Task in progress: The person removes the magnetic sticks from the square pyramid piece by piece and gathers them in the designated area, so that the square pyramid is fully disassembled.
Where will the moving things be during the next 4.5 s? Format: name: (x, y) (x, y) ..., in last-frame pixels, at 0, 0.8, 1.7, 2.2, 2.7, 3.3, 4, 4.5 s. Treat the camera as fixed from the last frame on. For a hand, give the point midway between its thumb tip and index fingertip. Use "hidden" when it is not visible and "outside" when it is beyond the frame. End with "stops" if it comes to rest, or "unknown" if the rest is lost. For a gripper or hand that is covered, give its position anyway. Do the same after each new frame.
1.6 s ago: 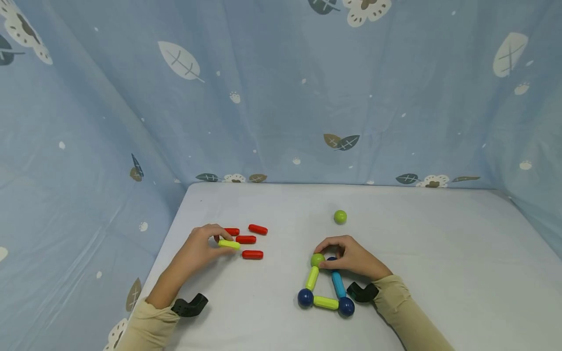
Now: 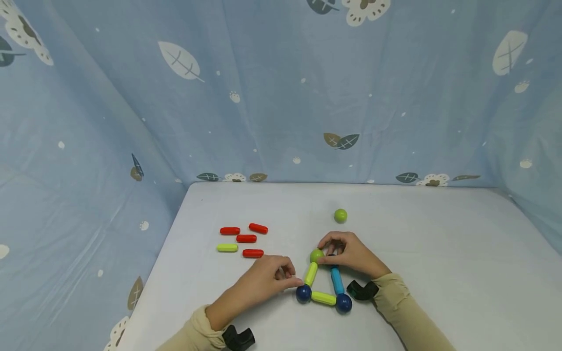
green magnetic ball: (317, 256) (320, 255) (325, 249) (338, 231) (356, 219) stops
lime green magnetic stick: (311, 274) (305, 264) (304, 266) (304, 266) (304, 266) (304, 267) (307, 265) (297, 259)
dark blue magnetic ball: (304, 293) hidden (288, 267) (288, 267) (288, 267) (288, 268) (290, 269) (309, 265)
lime green magnetic stick: (323, 298) (295, 292) (295, 292) (295, 292) (295, 292) (295, 292) (296, 293) (308, 286)
dark blue magnetic ball: (343, 303) (303, 314) (303, 314) (303, 314) (303, 314) (303, 314) (303, 314) (309, 308)
light blue magnetic stick: (337, 281) (317, 297) (317, 297) (317, 297) (317, 297) (317, 297) (318, 299) (327, 300)
dark blue magnetic ball: (331, 263) (331, 263) (331, 263) (331, 263) (331, 263) (331, 263) (330, 285) (344, 292)
left hand: (297, 284) (300, 270) (302, 272) (301, 273) (302, 273) (301, 273) (304, 270) (303, 266)
right hand: (317, 257) (317, 259) (322, 254) (336, 233) (353, 218) stops

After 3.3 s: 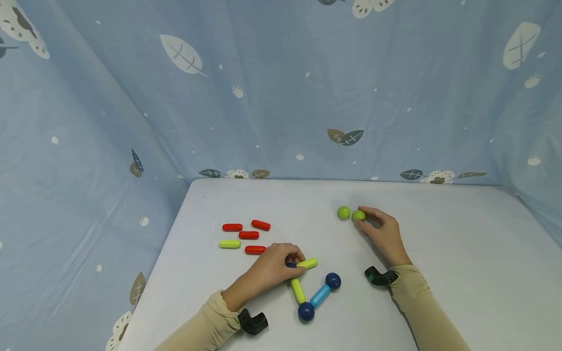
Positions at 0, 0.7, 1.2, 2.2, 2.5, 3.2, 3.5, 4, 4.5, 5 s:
lime green magnetic stick: (307, 264) (310, 262) (300, 257) (297, 262) (296, 260) (297, 261) (296, 259) (283, 242) stops
dark blue magnetic ball: (291, 265) (293, 266) (312, 263) stops
lime green magnetic stick: (298, 291) (299, 290) (311, 283) stops
light blue magnetic stick: (321, 295) (321, 297) (330, 298) (332, 301) (330, 300) stops
dark blue magnetic ball: (333, 281) (335, 284) (349, 290) (351, 294) (348, 295) (345, 300) stops
left hand: (304, 271) (307, 268) (306, 264) (305, 268) (304, 266) (304, 267) (305, 266) (288, 247) (287, 246) (293, 247)
right hand: (357, 217) (358, 215) (359, 215) (333, 236) (318, 255) (312, 264) stops

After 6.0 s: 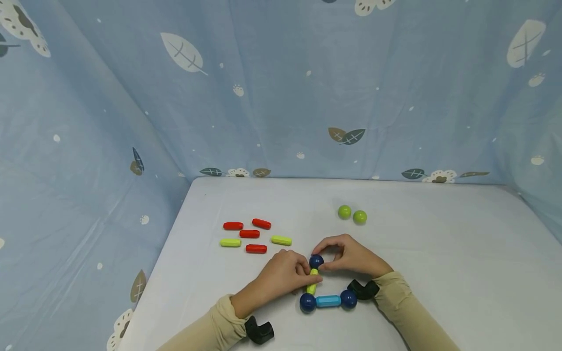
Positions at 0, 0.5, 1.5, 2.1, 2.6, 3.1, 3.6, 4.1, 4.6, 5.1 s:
dark blue magnetic ball: (316, 261) (316, 262) (320, 256) (366, 221) (379, 220) stops
lime green magnetic stick: (313, 282) (312, 282) (310, 281) (309, 280) (309, 280) (310, 281) (309, 280) (312, 278) (312, 264) (310, 259)
dark blue magnetic ball: (307, 302) (306, 302) (301, 301) (301, 301) (301, 301) (301, 301) (301, 301) (298, 294) (312, 274) (325, 255)
light blue magnetic stick: (328, 301) (327, 302) (322, 302) (322, 302) (322, 302) (322, 302) (322, 302) (318, 303) (324, 280) (328, 274)
dark blue magnetic ball: (349, 299) (347, 301) (343, 302) (343, 302) (343, 302) (343, 302) (343, 302) (337, 310) (338, 292) (331, 297)
left hand: (315, 283) (314, 284) (312, 284) (311, 284) (311, 283) (311, 284) (311, 284) (315, 278) (315, 270) (308, 266)
right hand: (315, 264) (315, 265) (318, 257) (366, 222) (379, 220) (377, 220) (377, 220) (378, 219) (381, 214) (332, 242)

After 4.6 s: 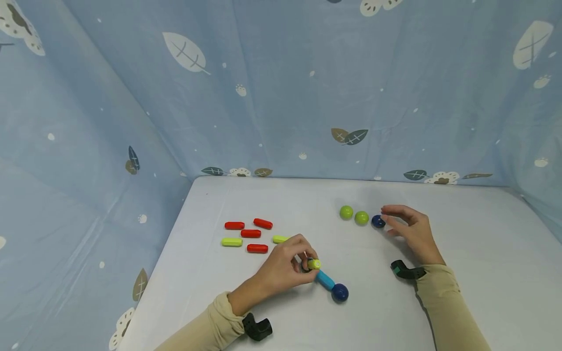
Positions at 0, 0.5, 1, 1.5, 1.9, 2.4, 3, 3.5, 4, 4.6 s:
lime green magnetic stick: (313, 264) (311, 260) (310, 262) (304, 270) (269, 265) (242, 265) (237, 263) stops
dark blue magnetic ball: (313, 275) (326, 256) stops
light blue magnetic stick: (326, 281) (329, 275) (329, 277) (333, 275) (333, 274) (333, 273) (333, 273) (326, 273) (323, 272) (319, 272)
dark blue magnetic ball: (340, 292) (332, 297) (330, 300) (336, 295) (336, 295) (336, 295) (336, 295) (324, 294) (316, 294) (310, 292)
left hand: (316, 270) (309, 266) (309, 267) (302, 274) (266, 270) (238, 271) (234, 267) (289, 283) (322, 285) (317, 284)
right hand: (383, 215) (334, 243) (322, 260) stops

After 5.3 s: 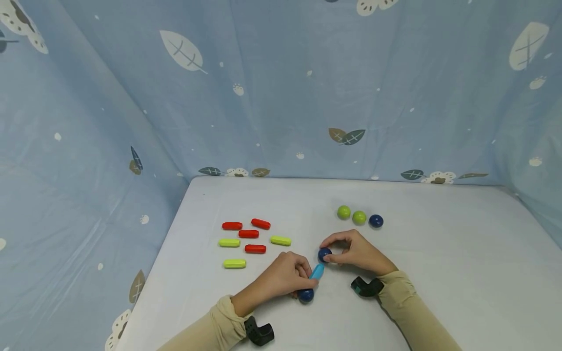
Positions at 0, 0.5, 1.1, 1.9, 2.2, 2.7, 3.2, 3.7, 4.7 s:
dark blue magnetic ball: (325, 254) (362, 228) (391, 223) stops
light blue magnetic stick: (316, 274) (315, 274) (316, 274) (316, 274) (315, 273) (310, 263) (307, 269) (307, 269) (294, 258)
dark blue magnetic ball: (306, 294) (306, 294) (306, 294) (305, 294) (306, 294) (312, 286) (323, 269) (325, 267) (349, 236)
left hand: (313, 286) (312, 286) (313, 286) (312, 286) (312, 286) (311, 271) (312, 273) (313, 275) (299, 262)
right hand: (322, 256) (362, 228) (392, 223) (390, 224) (396, 212) (352, 233) (322, 270) (321, 272) (347, 239)

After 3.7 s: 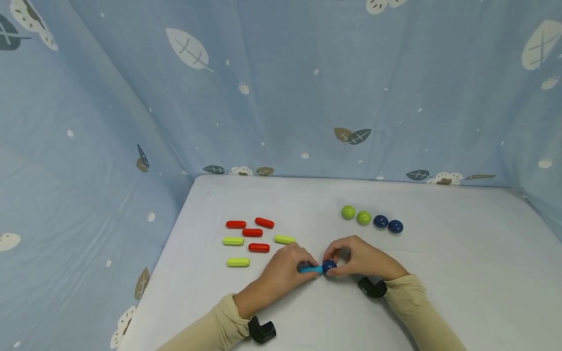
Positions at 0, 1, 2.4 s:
light blue magnetic stick: (311, 269) (298, 257) (299, 259)
dark blue magnetic ball: (329, 267) (354, 236) (356, 228)
left hand: (318, 274) (303, 262) (304, 264)
right hand: (325, 272) (351, 239) (354, 232)

